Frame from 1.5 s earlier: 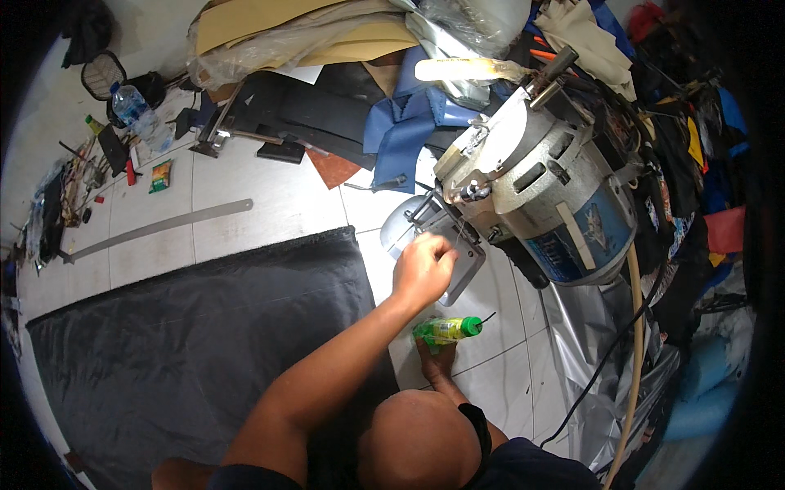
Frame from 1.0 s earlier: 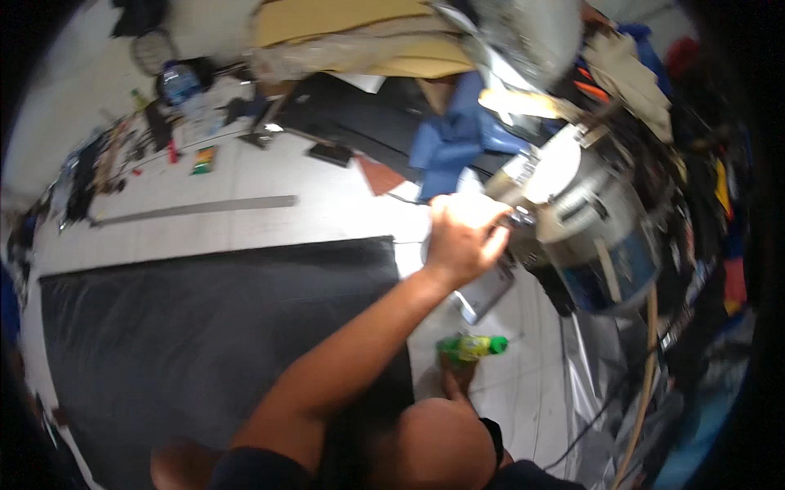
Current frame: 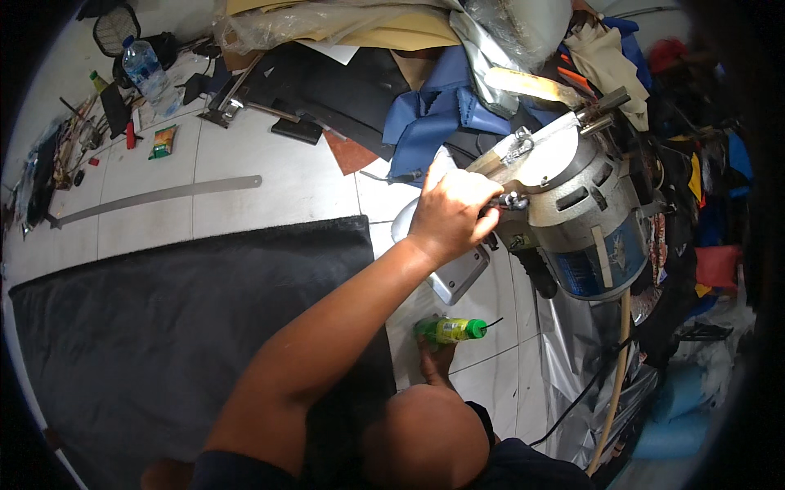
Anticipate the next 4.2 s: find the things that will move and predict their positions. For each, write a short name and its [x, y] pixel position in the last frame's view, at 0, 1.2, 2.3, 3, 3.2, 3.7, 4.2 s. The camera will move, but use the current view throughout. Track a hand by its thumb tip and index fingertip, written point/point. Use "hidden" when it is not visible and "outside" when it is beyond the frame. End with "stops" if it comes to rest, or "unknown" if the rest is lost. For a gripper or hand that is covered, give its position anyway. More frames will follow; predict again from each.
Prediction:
green oil bottle with nozzle: [450, 330] [445, 329] [472, 320] [483, 320] stops
left hand: [498, 213]/[500, 191] [507, 222]/[500, 199] [509, 212]/[506, 195] [504, 209]/[503, 195] [505, 209]/[503, 198] [511, 212]/[508, 200] [515, 211]/[512, 201]
right hand: [419, 335]/[441, 319] [418, 335]/[439, 317] [439, 327]/[461, 308] [528, 281]/[541, 265] [516, 269]/[521, 256] stops

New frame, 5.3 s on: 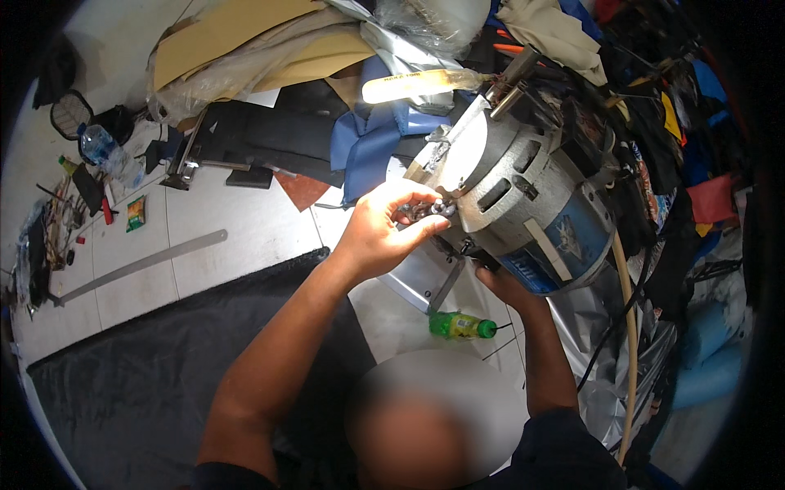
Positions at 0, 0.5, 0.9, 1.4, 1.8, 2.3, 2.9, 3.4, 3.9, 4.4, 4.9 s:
green oil bottle with nozzle: [462, 326] [462, 326] [462, 326] [462, 326] [462, 326] [371, 306] [151, 137] [173, 110] [156, 127] stops
left hand: [439, 225]/[434, 203] [446, 217]/[441, 198] [382, 231]/[365, 191] [162, 388]/[143, 370] [172, 347]/[147, 342] [171, 316]/[153, 318] [176, 315]/[157, 316] [178, 315]/[159, 317] [175, 314]/[157, 312] [168, 313]/[151, 310] [284, 286]/[275, 258]
right hand: [478, 264]/[488, 259] [482, 266]/[487, 244] [490, 254]/[498, 237] [542, 288]/[552, 274] [453, 336]/[485, 318] [361, 320]/[376, 288] [157, 156]/[172, 129] [169, 134]/[186, 108] [259, 285]/[260, 277] [505, 279]/[535, 254] [485, 253]/[487, 240]

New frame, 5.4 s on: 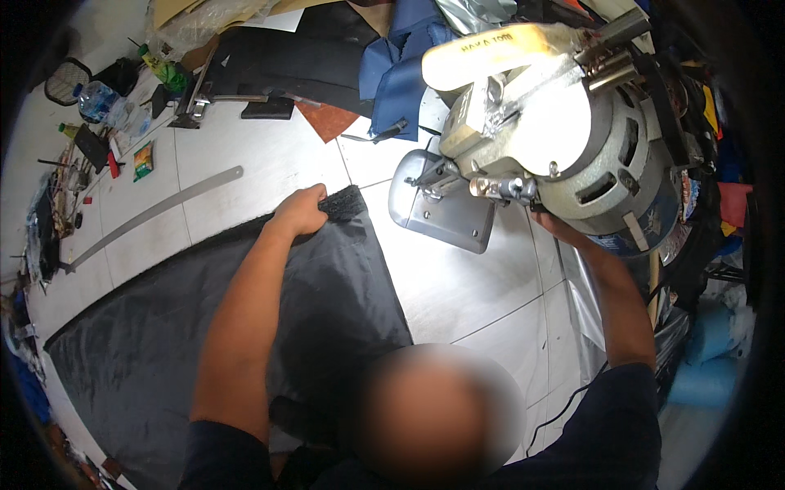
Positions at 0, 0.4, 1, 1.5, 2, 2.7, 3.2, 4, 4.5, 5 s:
electric fabric cutting machine: [558, 159] [554, 151] [560, 155] [564, 153] [557, 146] [561, 146] [559, 142] [564, 153] [560, 134] [555, 153]
left hand: [324, 214]/[320, 197] [342, 182]/[332, 169] [433, 130]/[491, 80] [423, 131]/[475, 92] [417, 131]/[472, 91] [415, 125]/[478, 87] [409, 126]/[482, 88] [380, 302]/[386, 292] [473, 335]/[488, 325] [479, 334]/[482, 323]
right hand: [545, 197]/[542, 184] [533, 191]/[536, 173] [528, 195]/[536, 175] [534, 199]/[544, 184] [530, 198]/[536, 184] [533, 195]/[540, 174] [532, 194]/[541, 183] [530, 198]/[536, 182] [526, 200]/[537, 183] [518, 204]/[527, 187]

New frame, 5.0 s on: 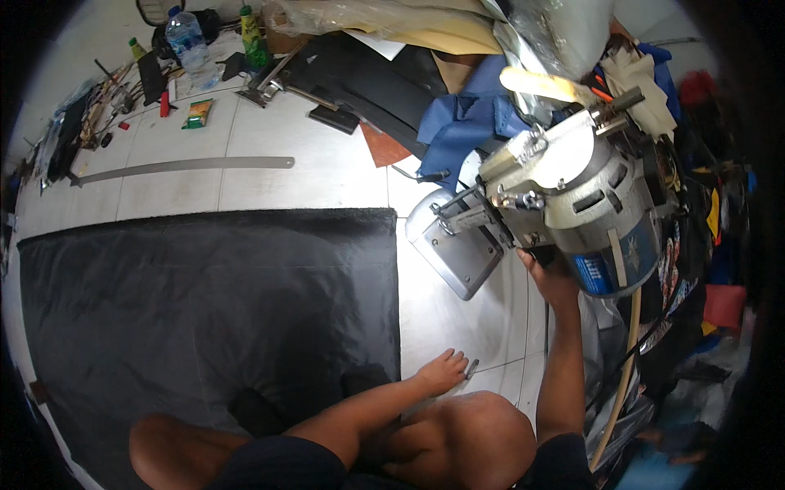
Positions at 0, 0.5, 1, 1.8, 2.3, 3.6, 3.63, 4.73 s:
electric fabric cutting machine: [567, 198] [567, 192] [571, 187] [578, 188] [599, 199] [537, 220] [533, 219] [581, 225]
thin sharpening belt loop: [472, 369] [484, 355] [444, 318] [347, 227] [318, 198] [431, 243] [435, 226] [451, 226]
left hand: [456, 379]/[461, 370] [483, 373]/[483, 349] [436, 341]/[439, 333] [342, 224]/[339, 215] [308, 206]/[317, 200] [413, 240]/[411, 241] [414, 242]/[412, 243] [447, 238]/[445, 240]
right hand: [523, 255]/[533, 243] [520, 246]/[536, 234] [524, 244]/[543, 234] [527, 247]/[545, 232] [544, 260]/[558, 246] [513, 273]/[517, 255] [512, 273]/[517, 255] [529, 273]/[547, 246]

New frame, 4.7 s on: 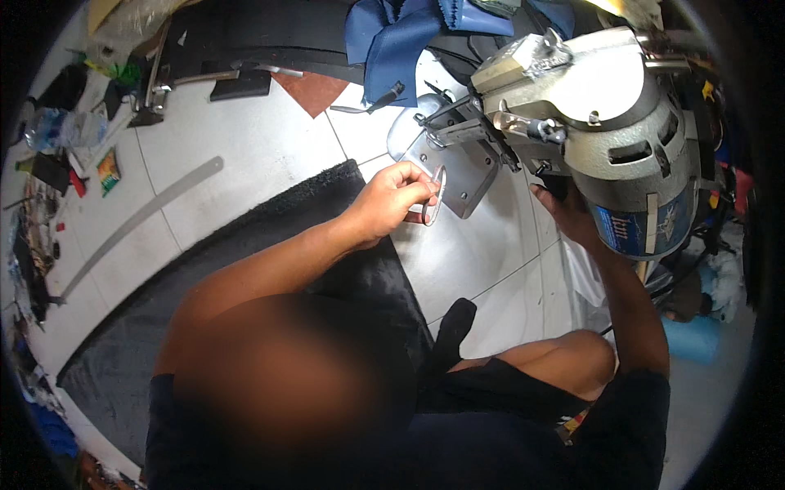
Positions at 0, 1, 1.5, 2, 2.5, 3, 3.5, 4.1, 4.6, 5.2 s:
electric fabric cutting machine: [589, 132] [592, 113] [595, 112] [597, 114] [601, 113] [604, 113] [602, 114] [584, 129] stops
thin sharpening belt loop: [434, 196] [438, 179] [450, 153] [452, 118] [464, 102] [469, 103] [466, 103] [465, 108] [468, 117] [467, 131]
left hand: [431, 186]/[430, 188] [439, 170]/[437, 171] [447, 151]/[448, 153] [447, 120]/[448, 122] [465, 110]/[464, 110] [471, 110]/[472, 116] [479, 125]/[469, 113] [472, 116]/[476, 110] [470, 113]/[474, 116] [464, 114]/[471, 108]
right hand: [536, 196]/[551, 157] [540, 173]/[558, 157] [539, 176]/[558, 158] [542, 177]/[559, 156] [544, 175]/[562, 156] [546, 178]/[563, 154] [544, 177]/[560, 155] [520, 214]/[542, 180] [476, 132]/[452, 134] [487, 143]/[480, 139]

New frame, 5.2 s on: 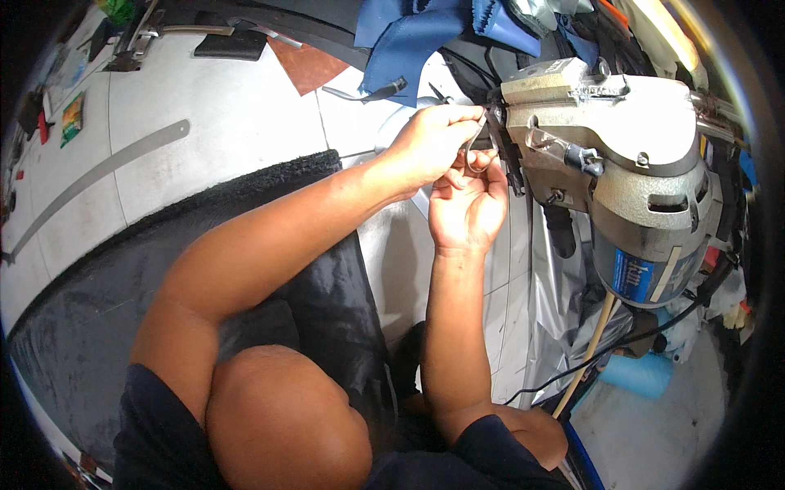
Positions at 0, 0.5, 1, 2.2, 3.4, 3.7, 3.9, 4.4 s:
thin sharpening belt loop: [477, 145] [480, 146] [493, 132] [489, 139] [499, 135] stops
left hand: [479, 125]/[484, 121] [483, 127]/[482, 120] [481, 125]/[485, 113] [498, 169]/[496, 174] [500, 165]/[497, 150] [512, 167]/[504, 152] stops
right hand: [495, 161]/[490, 156] [498, 175]/[492, 169] [502, 160]/[488, 152] [547, 253]/[563, 242] [551, 211]/[572, 201] stops

